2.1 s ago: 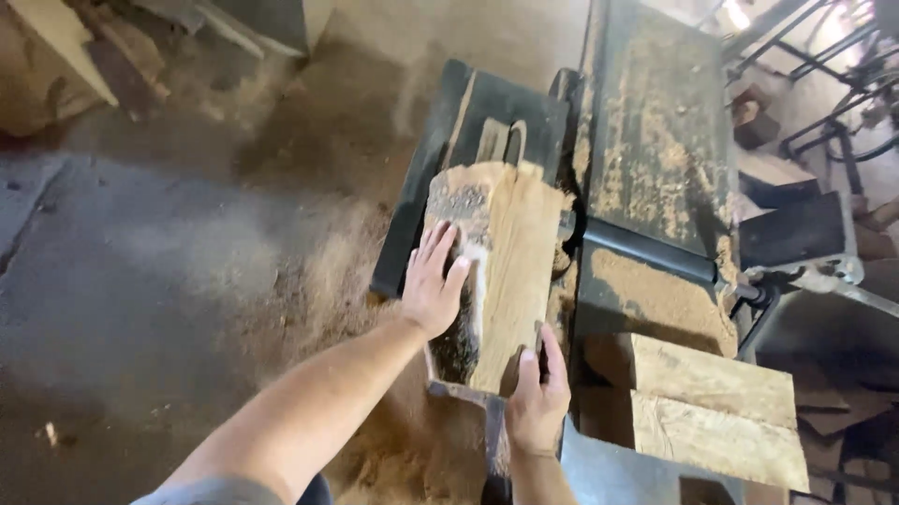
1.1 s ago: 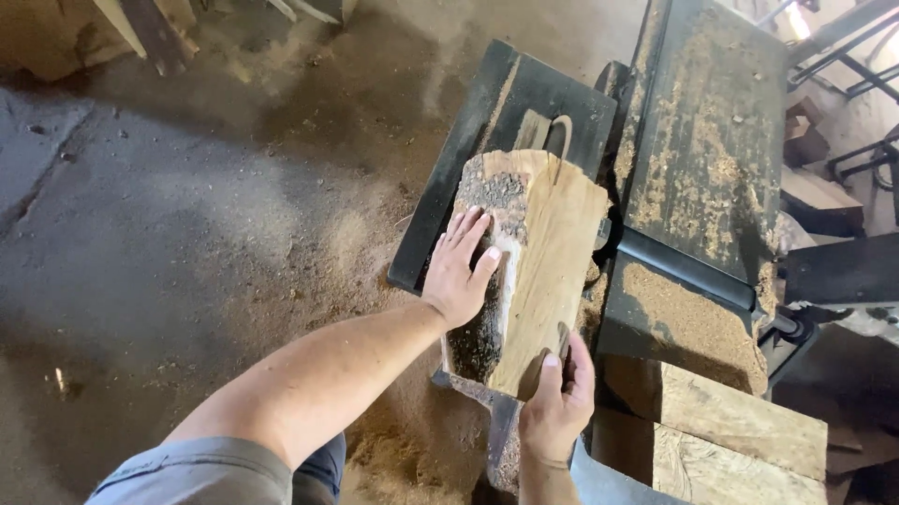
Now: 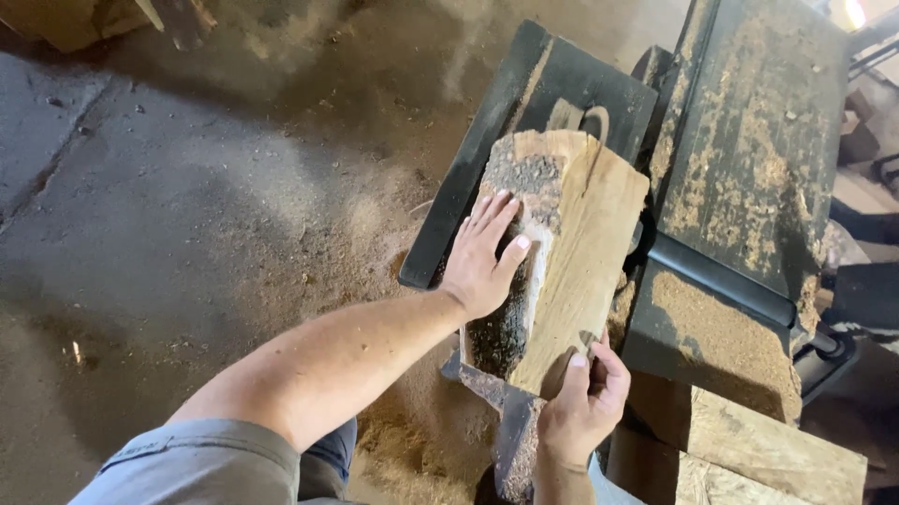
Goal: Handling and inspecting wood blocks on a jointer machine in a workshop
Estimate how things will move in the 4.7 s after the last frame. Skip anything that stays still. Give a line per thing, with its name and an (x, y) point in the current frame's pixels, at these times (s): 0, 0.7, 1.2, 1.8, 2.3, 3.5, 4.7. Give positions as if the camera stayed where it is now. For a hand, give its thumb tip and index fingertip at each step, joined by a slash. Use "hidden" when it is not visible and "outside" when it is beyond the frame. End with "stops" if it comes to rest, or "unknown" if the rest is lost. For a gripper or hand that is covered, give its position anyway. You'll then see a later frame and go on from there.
split wood block with bark edge: (551, 261) (551, 248) (552, 240) (555, 229) (557, 226) (559, 226) (565, 233)
left hand: (523, 234)/(516, 199) (525, 222)/(519, 187) (528, 214)/(521, 180) (530, 208)/(522, 173) (532, 204)/(523, 169) (537, 199)/(528, 166) (544, 210)/(532, 171)
right hand: (582, 358)/(595, 346) (585, 344)/(593, 337) (586, 336)/(595, 329) (588, 328)/(599, 322) (589, 327)/(596, 322) (592, 321)/(597, 300) (611, 318)/(624, 298)

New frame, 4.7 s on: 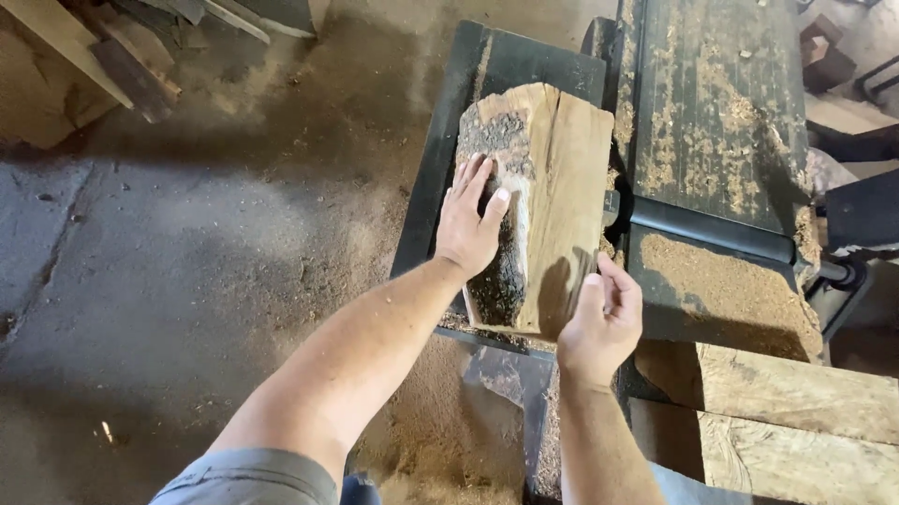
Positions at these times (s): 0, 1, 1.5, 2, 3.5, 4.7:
split wood block with bark edge: (532, 212) (520, 275) (524, 273) (526, 237) (536, 209) (533, 203)
left hand: (509, 194)/(492, 160) (496, 253)/(486, 215) (498, 253)/(487, 214) (499, 217)/(488, 182) (511, 190)/(497, 156) (504, 186)/(494, 153)
right hand: (592, 284)/(600, 262) (567, 348)/(599, 324) (566, 344)/(598, 319) (567, 304)/(594, 284) (603, 282)/(602, 264) (599, 278)/(598, 259)

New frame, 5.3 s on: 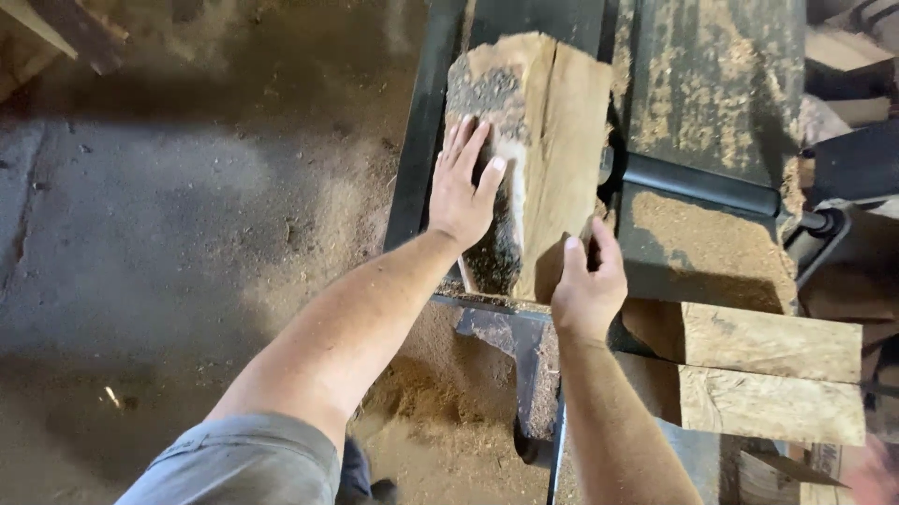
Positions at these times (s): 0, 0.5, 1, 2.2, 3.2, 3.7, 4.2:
split wood block with bark edge: (524, 168) (519, 234) (515, 275) (498, 459) (516, 404) (513, 422) (444, 386)
left hand: (502, 161)/(489, 123) (495, 217)/(480, 178) (486, 258)/(474, 214) (453, 470)/(398, 410) (445, 345)/(439, 345) (437, 289)/(420, 309) (334, 285)/(362, 314)
right hand: (572, 242)/(596, 221) (567, 308)/(586, 288) (562, 351)/(581, 331) outside/(542, 501) unknown

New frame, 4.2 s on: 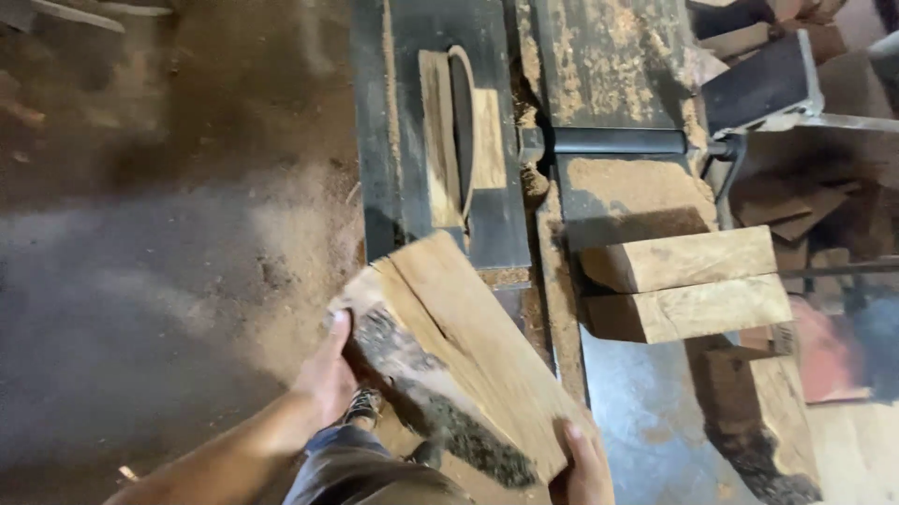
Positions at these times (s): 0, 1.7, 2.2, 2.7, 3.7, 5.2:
split wood block with bark edge: (457, 365) (381, 284) (372, 285) (357, 300) (435, 384) (492, 396)
left hand: (346, 308)/(372, 325) (265, 331)/(312, 337) (202, 304)/(252, 293) (237, 283)/(266, 291) (323, 429)/(382, 435) (464, 458)/(435, 402)
right hand: (540, 395)/(526, 375) (497, 279)/(505, 274) (488, 263)/(497, 260) (486, 257)/(492, 257) (497, 423)/(486, 406) outside/(563, 432)

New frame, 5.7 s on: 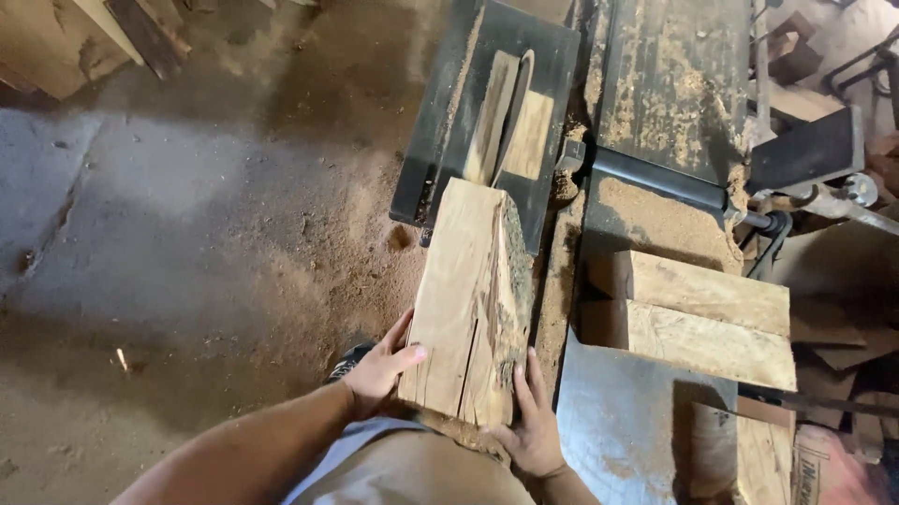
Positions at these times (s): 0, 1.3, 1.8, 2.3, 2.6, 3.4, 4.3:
split wood block with bark edge: (468, 303) (472, 268) (474, 260) (479, 246) (481, 239) (479, 228) (484, 222)
left hand: (426, 353)/(415, 311) (428, 315)/(415, 284) (429, 310)/(417, 275) (435, 294)/(421, 262) (439, 286)/(422, 255) (436, 277)/(420, 247) (442, 268)/(425, 239)
right hand: (481, 432)/(517, 368) (490, 385)/(515, 331) (490, 378)/(520, 319) (483, 370)/(521, 310) (487, 364)/(523, 301) (485, 337)/(523, 282) (488, 331)/(528, 274)

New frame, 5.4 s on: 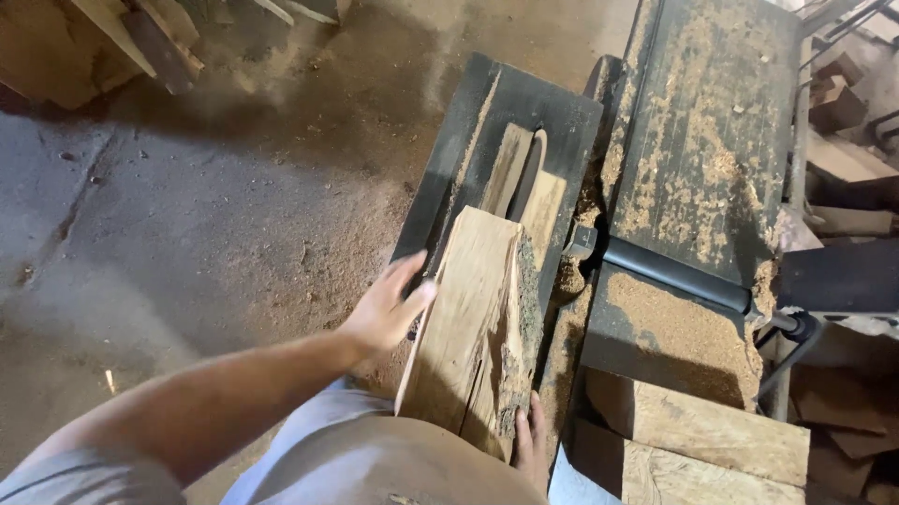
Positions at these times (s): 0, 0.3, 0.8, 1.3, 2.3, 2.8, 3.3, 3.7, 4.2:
split wood block with bark edge: (473, 328) (475, 325) (477, 312) (478, 303) (481, 272) (480, 264) (486, 258) (499, 268) (494, 260)
left hand: (434, 285)/(424, 252) (475, 224)/(466, 198) (475, 215)/(465, 190) (480, 201)/(471, 179) (481, 176)/(474, 157) (482, 162)/(475, 145) (486, 160)/(478, 140) (497, 167)/(486, 143) (494, 162)/(487, 141)
right hand: (468, 461)/(519, 407) (471, 459)/(520, 404) (468, 444)/(520, 390) (478, 425)/(523, 379) (484, 403)/(527, 356) (486, 398)/(526, 341) (487, 399)/(538, 340) (517, 352)/(539, 322) (524, 345)/(538, 320)

